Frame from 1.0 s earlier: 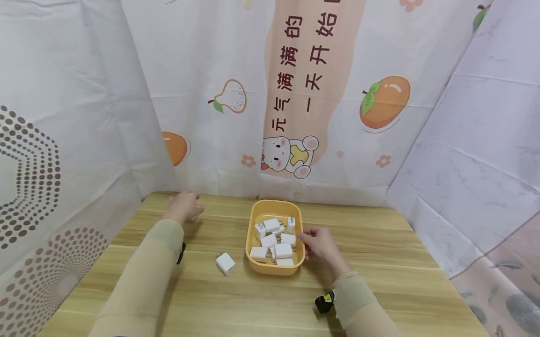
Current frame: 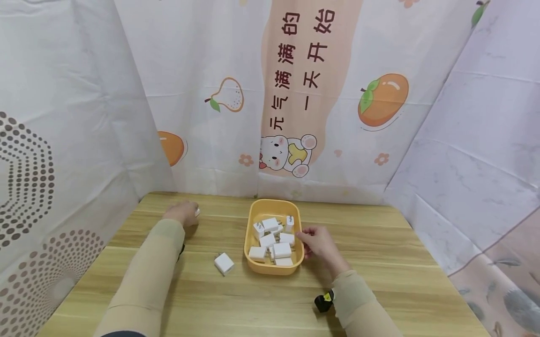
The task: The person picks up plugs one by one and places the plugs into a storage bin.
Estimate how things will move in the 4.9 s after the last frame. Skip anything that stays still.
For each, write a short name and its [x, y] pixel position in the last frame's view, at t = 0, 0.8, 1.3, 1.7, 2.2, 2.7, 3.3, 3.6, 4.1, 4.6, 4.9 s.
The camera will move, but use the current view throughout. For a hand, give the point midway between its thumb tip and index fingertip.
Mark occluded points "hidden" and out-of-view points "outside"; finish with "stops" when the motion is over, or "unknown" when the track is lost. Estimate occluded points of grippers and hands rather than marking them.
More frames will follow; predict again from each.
white charger plug: [197, 212] [187, 230] [187, 231] [188, 233] [195, 224] [217, 197] [231, 204] [253, 213] [273, 223] [270, 236] [271, 241]
left hand: [199, 219] [198, 223] [197, 227] [192, 232] [197, 228] [220, 205] [235, 210] [260, 216] [275, 229] [272, 241] [272, 247]

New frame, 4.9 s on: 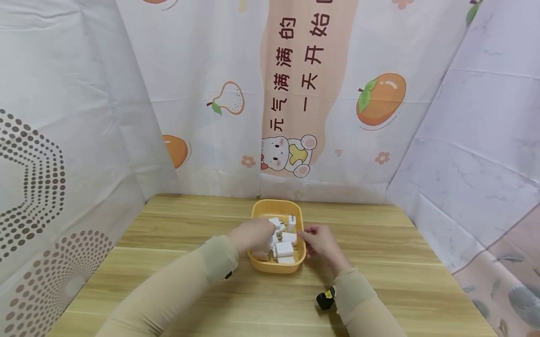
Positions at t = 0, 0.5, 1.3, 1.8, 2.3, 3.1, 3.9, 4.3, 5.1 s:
white charger plug: [227, 262] [227, 262] [227, 262] [227, 262] [227, 262] [231, 264] [233, 261] [231, 241] [247, 227]
left hand: [273, 246] [275, 244] [254, 220] [240, 218] [242, 244] [235, 268] [237, 267] [239, 245] [256, 231]

